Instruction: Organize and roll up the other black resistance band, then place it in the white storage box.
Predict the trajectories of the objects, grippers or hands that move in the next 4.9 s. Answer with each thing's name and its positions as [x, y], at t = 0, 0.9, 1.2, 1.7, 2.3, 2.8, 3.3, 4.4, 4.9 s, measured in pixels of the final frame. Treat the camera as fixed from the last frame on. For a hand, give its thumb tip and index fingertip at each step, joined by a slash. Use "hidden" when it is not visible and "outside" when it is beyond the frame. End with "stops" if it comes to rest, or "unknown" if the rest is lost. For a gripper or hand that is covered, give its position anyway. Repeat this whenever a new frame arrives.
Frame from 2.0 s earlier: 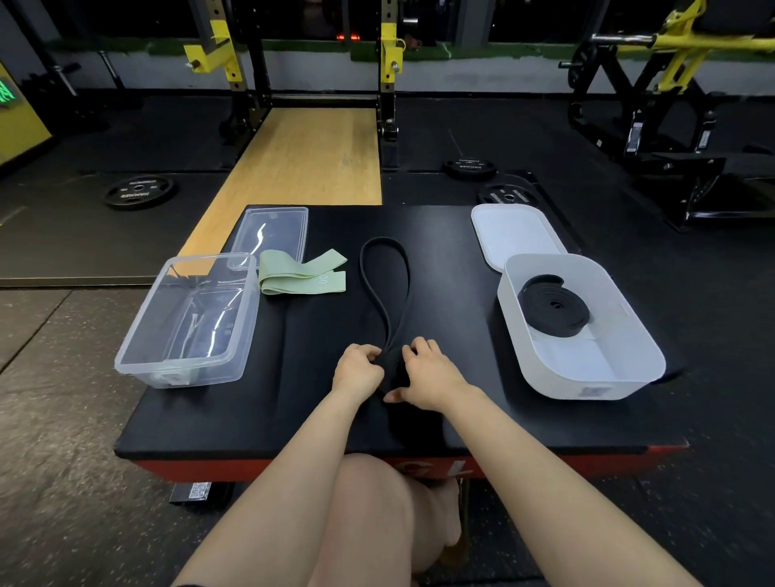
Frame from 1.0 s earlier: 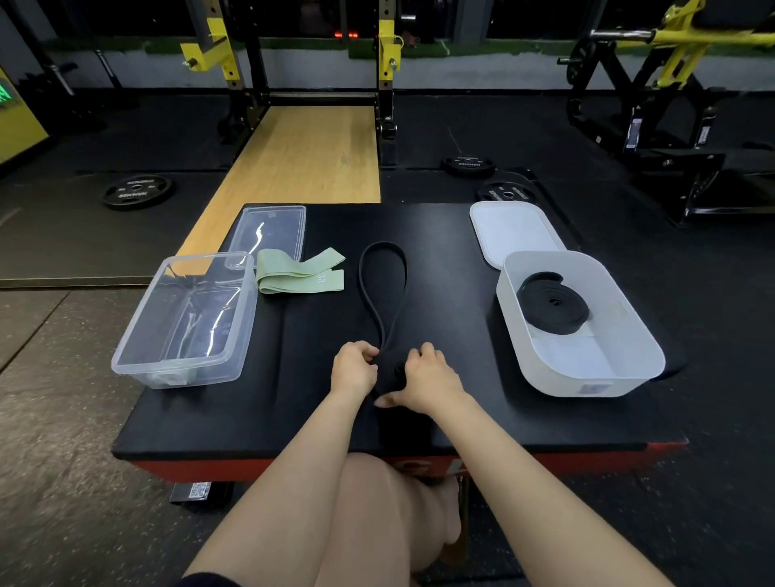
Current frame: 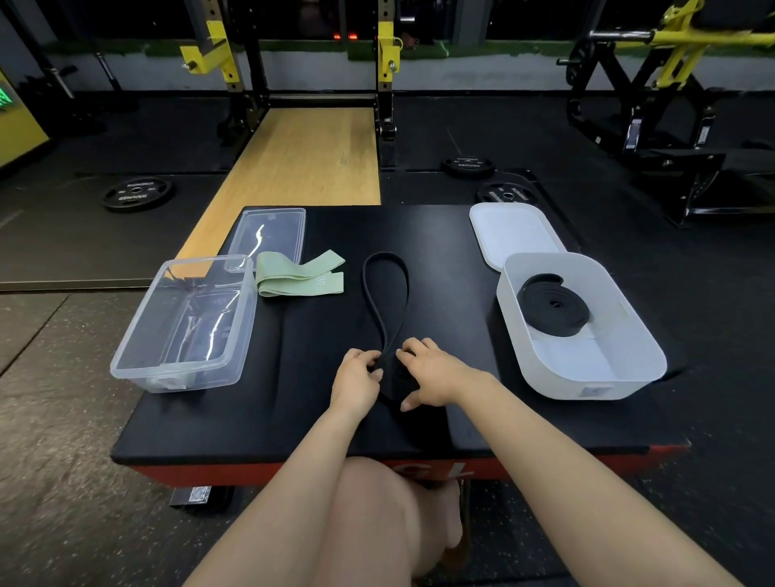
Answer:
right hand: [398, 405]/[396, 346] [381, 399]/[416, 350] [379, 391]/[410, 347] [392, 404]/[393, 342] [399, 404]/[410, 343] [378, 396]/[410, 353] [373, 381]/[417, 339] [399, 408]/[392, 340] [371, 395]/[419, 346]

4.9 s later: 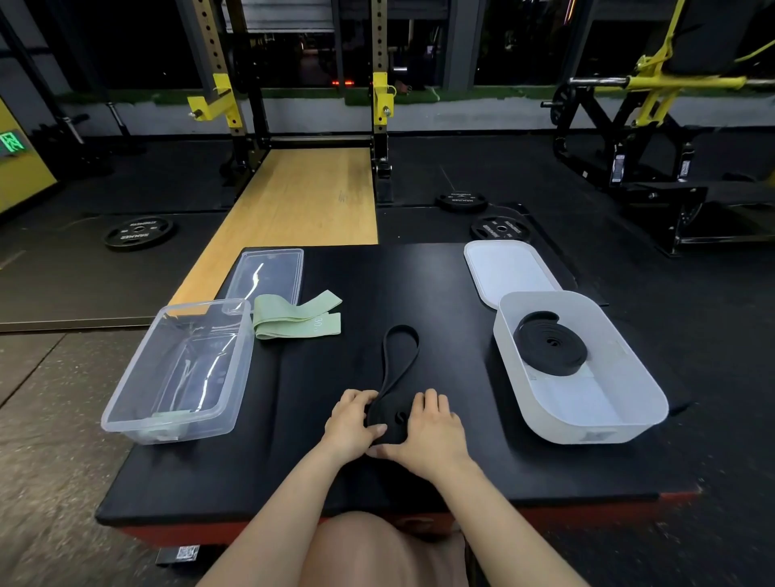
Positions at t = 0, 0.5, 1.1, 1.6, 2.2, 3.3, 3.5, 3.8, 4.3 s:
left hand: [384, 424]/[376, 389] [384, 406]/[375, 379] [379, 404]/[371, 375] [379, 404]/[371, 376] [382, 405]/[373, 372] [381, 410]/[377, 374] [387, 420]/[377, 375] stops
right hand: [368, 443]/[418, 389] [379, 446]/[407, 383] [398, 453]/[394, 377] [376, 439]/[411, 382] [399, 447]/[397, 375] [387, 442]/[401, 373] [396, 447]/[394, 375] [390, 442]/[414, 372] [378, 433]/[408, 377]

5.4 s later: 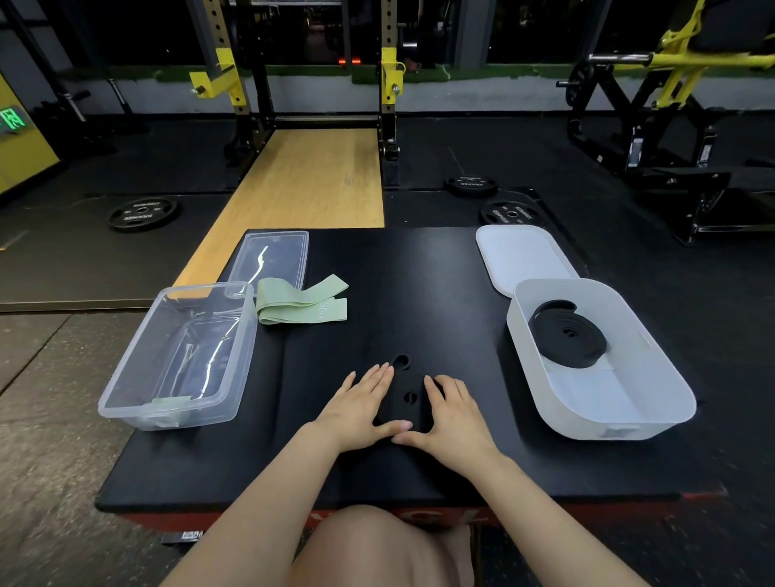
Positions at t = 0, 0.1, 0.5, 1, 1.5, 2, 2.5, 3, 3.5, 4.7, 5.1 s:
black resistance band: [408, 398] [409, 398] [408, 397] [409, 399] [408, 399] [407, 399] [414, 398] [461, 360] [582, 355] [586, 394] [584, 390]
left hand: [408, 421]/[391, 363] [408, 417]/[392, 362] [411, 426]/[392, 359] [414, 442]/[396, 357] [410, 437]/[397, 356] [406, 434]/[371, 362] [392, 389]/[386, 376] [436, 349]/[433, 340] [553, 344]/[548, 331] [559, 382]/[559, 375] [577, 370]/[569, 353]
right hand: [391, 430]/[426, 367] [394, 430]/[425, 366] [403, 436]/[415, 364] [420, 431]/[413, 365] [423, 437]/[394, 346] [415, 436]/[410, 352] [406, 437]/[424, 353] [452, 402]/[479, 316] [576, 393]/[588, 333] [580, 423]/[593, 371] [579, 395]/[596, 358]

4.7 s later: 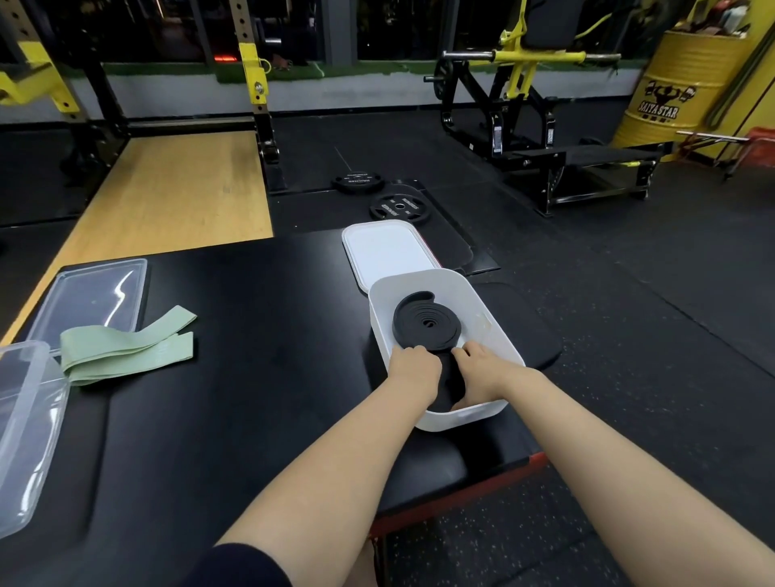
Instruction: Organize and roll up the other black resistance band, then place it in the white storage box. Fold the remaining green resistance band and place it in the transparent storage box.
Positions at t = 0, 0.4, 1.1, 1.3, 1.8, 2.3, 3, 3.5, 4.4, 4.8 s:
green resistance band: [133, 358] [133, 358] [133, 358] [133, 358] [131, 357] [125, 356] [122, 337] [163, 386] [221, 412] [228, 403]
left hand: [419, 376]/[421, 368] [431, 362]/[425, 345] [210, 371]/[206, 337] [151, 381]/[147, 358] [150, 368]/[147, 342] [133, 372]/[141, 341] [106, 304]/[120, 297] [102, 296]/[135, 278] [161, 330]/[171, 311] [191, 329]/[197, 317]
right hand: [444, 412]/[454, 356] [437, 385]/[452, 343] [284, 344]/[295, 310] [225, 355]/[237, 323] [179, 351]/[199, 346] [171, 344]/[166, 349] [142, 306]/[143, 295] [164, 301]/[160, 295] [205, 322]/[206, 317] [227, 325]/[227, 321]

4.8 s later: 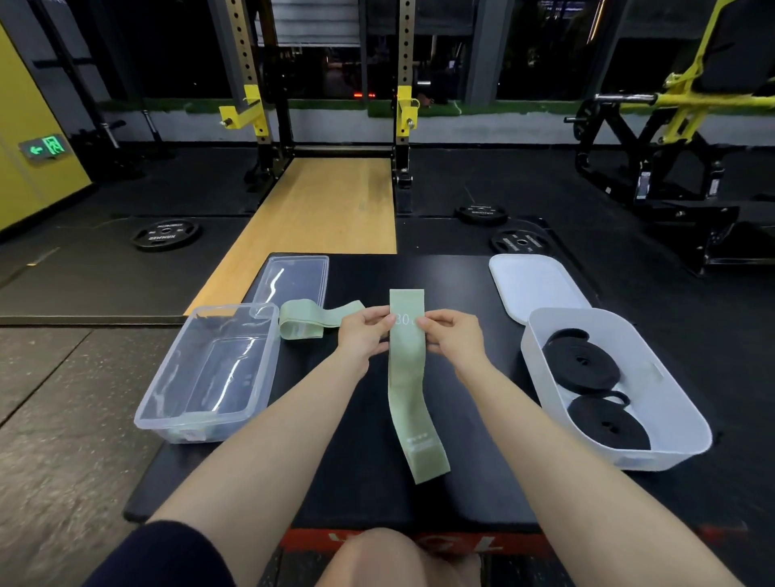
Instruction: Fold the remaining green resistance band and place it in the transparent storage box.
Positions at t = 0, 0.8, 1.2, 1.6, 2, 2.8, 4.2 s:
left hand: [393, 318]/[394, 310] [390, 328]/[389, 318] [388, 348]/[388, 330] [393, 406]/[396, 384] [402, 469]/[408, 441] [392, 455]/[396, 449] [389, 456]/[397, 457]
right hand: [418, 321]/[418, 318] [411, 328]/[411, 325] [408, 343]/[414, 330] [414, 397]/[413, 379] [413, 444]/[412, 424] [419, 450]/[413, 454] [417, 477]/[419, 472]

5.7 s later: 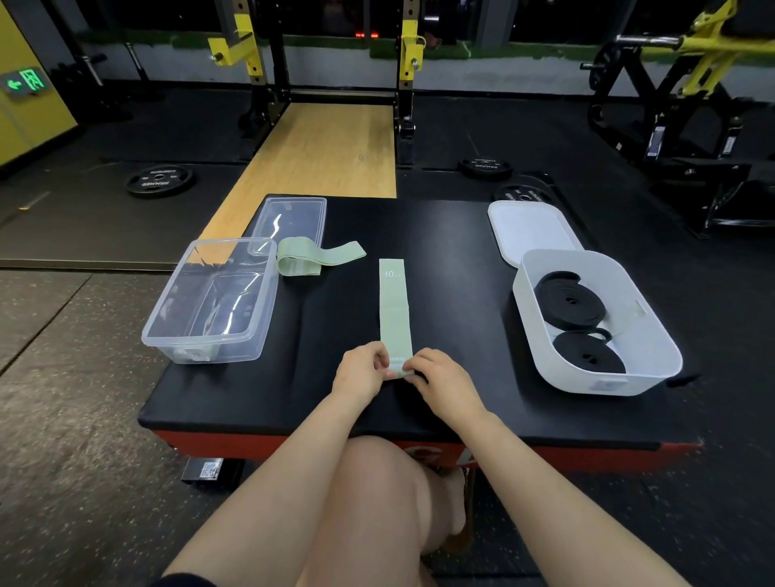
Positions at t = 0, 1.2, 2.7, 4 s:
green resistance band: [395, 318] [392, 318] [400, 340] [400, 335]
left hand: [388, 370]/[386, 367] [385, 369]/[387, 367] [390, 388]/[394, 388] [393, 375]/[394, 376]
right hand: [408, 370]/[404, 365] [408, 367]/[403, 359] [417, 387]/[412, 385] [414, 381]/[408, 379]

